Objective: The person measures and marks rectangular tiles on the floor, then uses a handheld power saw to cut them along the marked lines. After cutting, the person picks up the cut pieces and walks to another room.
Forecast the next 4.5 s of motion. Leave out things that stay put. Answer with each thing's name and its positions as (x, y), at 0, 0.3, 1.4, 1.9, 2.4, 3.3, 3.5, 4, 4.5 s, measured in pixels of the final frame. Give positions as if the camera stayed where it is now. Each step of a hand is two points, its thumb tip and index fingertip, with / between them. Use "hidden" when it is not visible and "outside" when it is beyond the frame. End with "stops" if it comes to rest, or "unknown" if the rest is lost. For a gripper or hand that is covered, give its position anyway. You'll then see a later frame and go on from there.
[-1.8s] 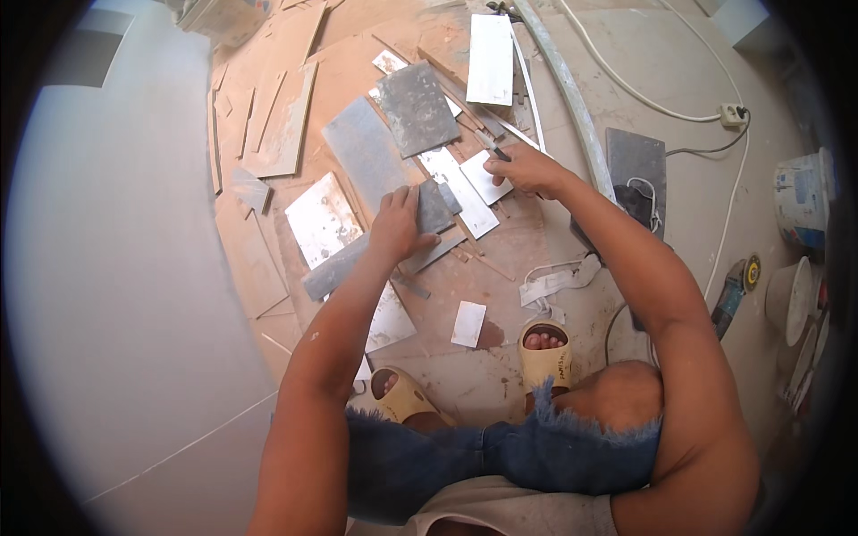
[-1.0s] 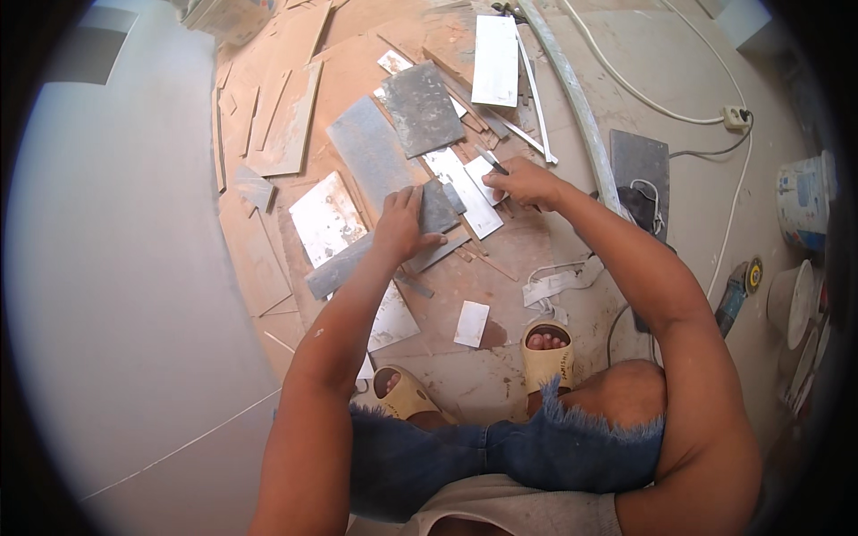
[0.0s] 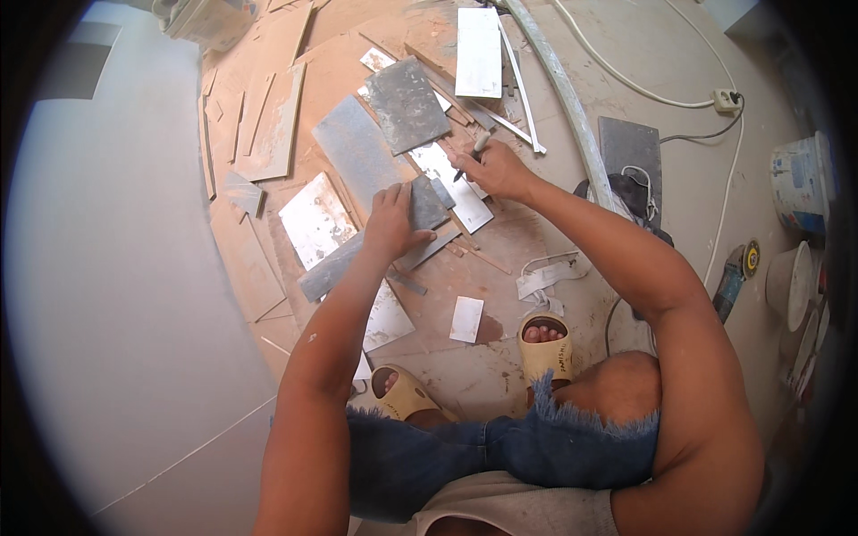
black marker with taped end: (472, 155) (471, 158) (460, 154) (457, 191) (494, 166) (482, 172) (485, 166) (500, 153) (538, 121)
small gray tile piece with brown back: (426, 204) (419, 199) (400, 176) (424, 200) (428, 207) (429, 207) (428, 206) (332, 199) (323, 208)
left hand: (430, 237)/(405, 181) (429, 225)/(396, 169) (357, 150)/(425, 163) (436, 228)/(402, 176) (428, 234)/(403, 186) (429, 236)/(405, 185) (429, 236)/(404, 185) (349, 217)/(312, 197) (337, 224)/(306, 208)
right hand: (448, 155)/(464, 172) (456, 166)/(448, 160) (438, 167)/(441, 175) (443, 202)/(451, 209) (481, 181)/(487, 189) (469, 182)/(476, 193) (468, 157)/(472, 179) (488, 151)/(497, 173) (531, 123)/(534, 129)

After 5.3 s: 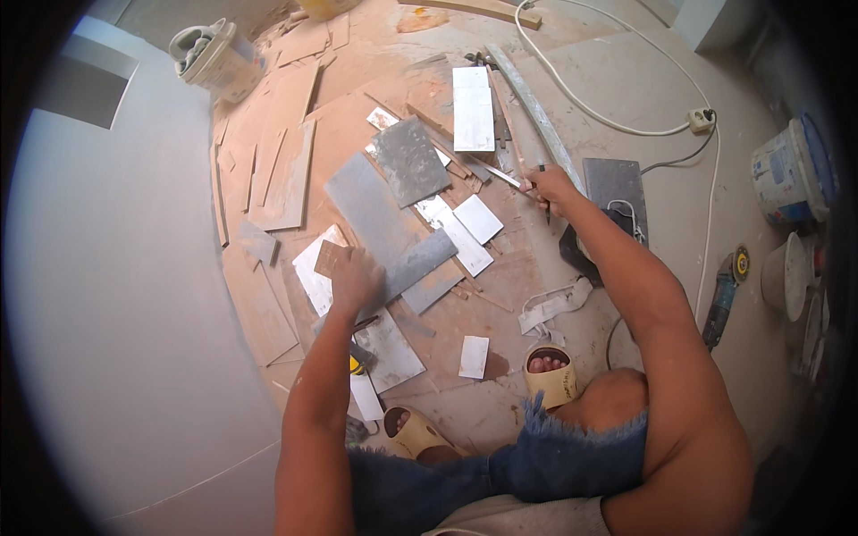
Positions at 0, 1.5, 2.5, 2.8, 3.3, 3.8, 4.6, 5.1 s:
black marker with taped end: (546, 192) (483, 342) (473, 281) (474, 281) (464, 284) (506, 249) (497, 225) (475, 241)
small white tile piece with brown back: (473, 356) (474, 350) (443, 311) (440, 309) (434, 299) (446, 255) stops
thin white tile sliver: (509, 125) (522, 143) stops
left hand: (379, 268)/(363, 248) (406, 316)/(401, 297) (424, 309)/(429, 307) (424, 307)/(428, 300) (450, 318)/(411, 271) (461, 278)/(427, 229) (453, 278)/(421, 234) (453, 278)/(422, 234)
right hand: (525, 168)/(527, 182) (496, 349)/(485, 331) (465, 302)/(457, 292) (461, 305)/(461, 292) (452, 297)/(464, 293) (494, 264)/(500, 266) (485, 217)/(492, 230) (465, 247)/(462, 235)

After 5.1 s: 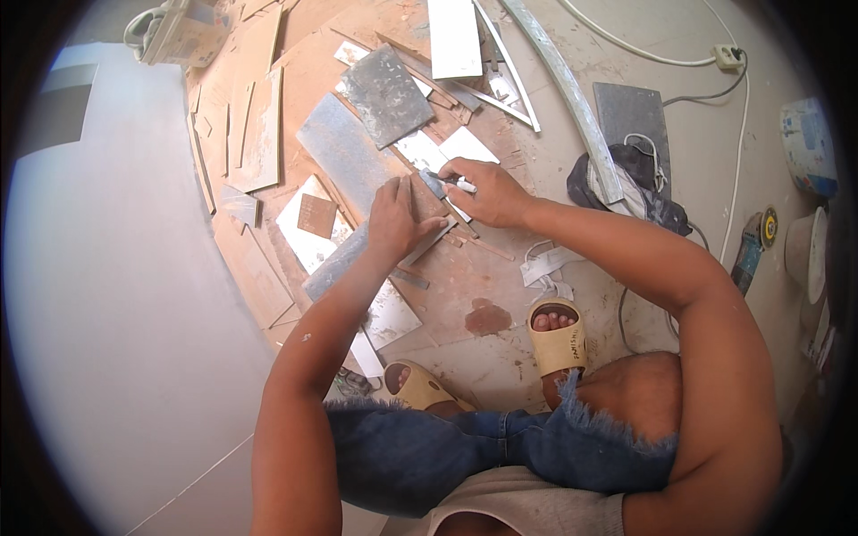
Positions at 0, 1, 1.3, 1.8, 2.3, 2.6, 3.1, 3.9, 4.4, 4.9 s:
black marker with taped end: (459, 184) (456, 193) (480, 216) (512, 219) stops
small white tile piece with brown back: (426, 200) (417, 202) (416, 208) (292, 271) (274, 285) (247, 288) stops
long gray tile strip: (359, 241) (359, 241) (359, 241) (359, 241) (359, 237) (344, 246) (345, 256) (356, 244) (353, 215) (346, 200)
stained dark gray square tile: (386, 96) (386, 96) (386, 96) (386, 96) (386, 96) (386, 96) (386, 96) (388, 87) (393, 80) (393, 80)
long stained white tile strip: (421, 151) (421, 151) (421, 151) (421, 151) (421, 151) (432, 160) (429, 168) (431, 171) (413, 143) (413, 143)
left hand: (443, 223)/(403, 175) (444, 222)/(405, 176) (443, 221)/(405, 174) (358, 252)/(337, 225) (379, 251)/(362, 225) (363, 261)/(344, 238) (367, 269)/(350, 243) (371, 265)/(355, 238) (367, 236)/(352, 212) (338, 225)/(328, 200)
right hand: (449, 190)/(446, 175) (449, 201)/(444, 186) (473, 223)/(474, 214) (519, 154)/(537, 146) (457, 184)/(464, 187) (410, 151)/(416, 159) (398, 154)/(409, 148) (390, 144)/(386, 136) (507, 127)/(505, 119) (694, 113)/(694, 115)

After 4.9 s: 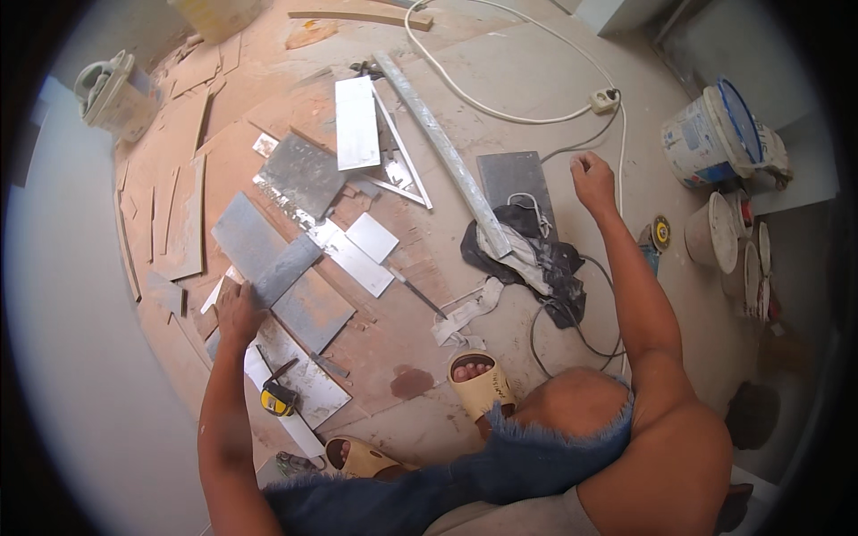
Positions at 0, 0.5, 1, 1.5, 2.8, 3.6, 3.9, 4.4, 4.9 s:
long gray tile strip: (265, 288) (271, 292) (264, 293) (262, 311) (262, 311) (260, 302) stops
teal angle grinder: (650, 247) (650, 247) (650, 257) (541, 163) (333, 240) (282, 265) stops
left hand: (259, 314)/(248, 289) (261, 319)/(243, 288) (269, 313)/(250, 287) (340, 318)/(317, 282) (361, 324)/(348, 300) (281, 290)/(263, 267) stops
right hand: (569, 164)/(571, 165) (631, 233)/(642, 234) (635, 269)/(650, 267) (535, 192)/(525, 190) (336, 271)/(349, 252) (293, 299)/(310, 265) (296, 295)/(311, 266) stops

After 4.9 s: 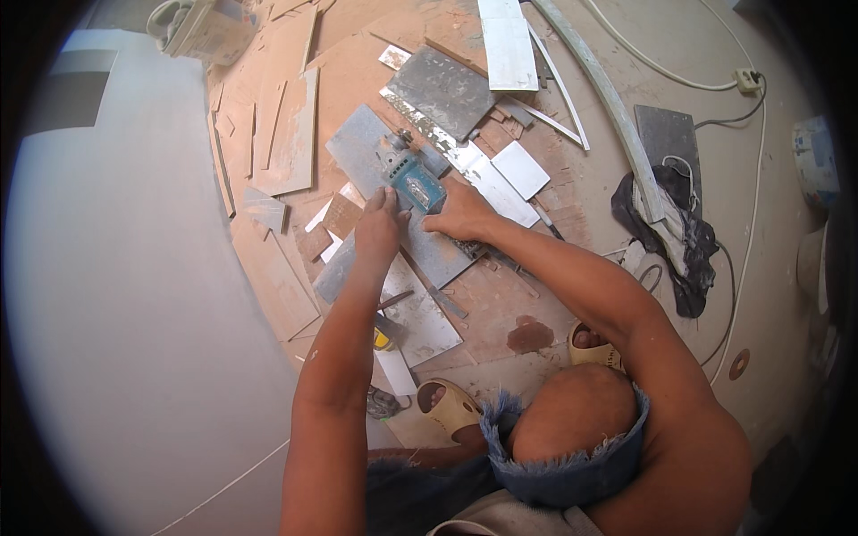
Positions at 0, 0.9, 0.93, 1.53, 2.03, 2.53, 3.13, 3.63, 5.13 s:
teal angle grinder: (417, 185) (420, 190) (419, 190) (429, 195) (436, 202) (443, 209) (432, 199) (421, 188) (432, 199)
right hand: (427, 226)/(444, 195) (430, 230)/(443, 196) (430, 231)/(443, 197) (439, 239)/(456, 202) (448, 244)/(462, 207) (453, 253)/(471, 211) (445, 241)/(460, 202) (433, 229)/(447, 196) (443, 243)/(463, 209)

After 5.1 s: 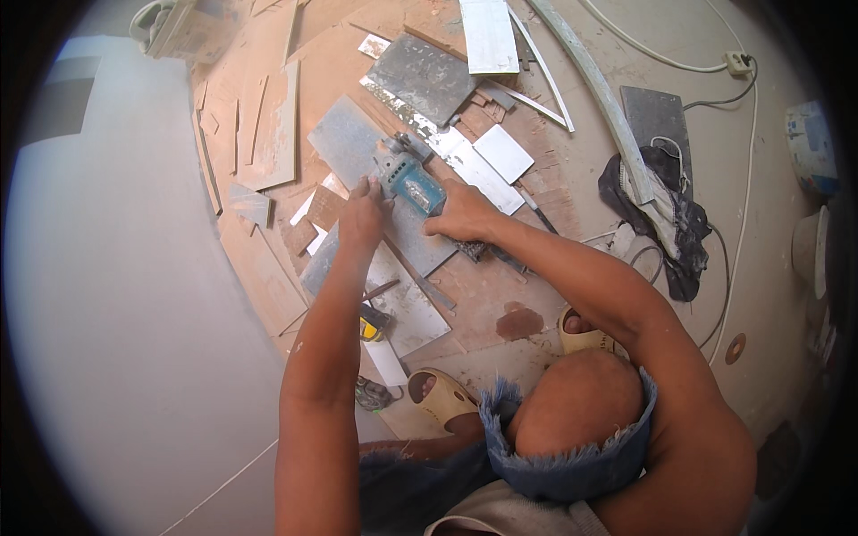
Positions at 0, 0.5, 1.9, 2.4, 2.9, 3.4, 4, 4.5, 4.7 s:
long gray tile strip: (362, 217) (362, 217) (363, 215) (362, 217) (357, 228) (388, 221) (404, 192) (370, 204) (368, 206)
teal angle grinder: (416, 186) (418, 189) (418, 190) (405, 178) (423, 197) (455, 149) (677, 151) (738, 192) (737, 194)
left hand: (389, 201)/(379, 189) (389, 201)/(378, 185) (390, 200)/(377, 188) (390, 207)/(376, 182) (410, 216)/(396, 188) (524, 262)/(515, 234) (412, 243)/(394, 209) (331, 290)/(316, 267) (335, 289)/(319, 268)
right hand: (428, 230)/(448, 196) (430, 233)/(448, 197) (431, 232)/(448, 195) (419, 221)/(434, 181) (437, 241)/(452, 197) (474, 211)/(495, 172) (664, 176)/(695, 162) (722, 205)/(744, 214) (721, 206)/(744, 215)

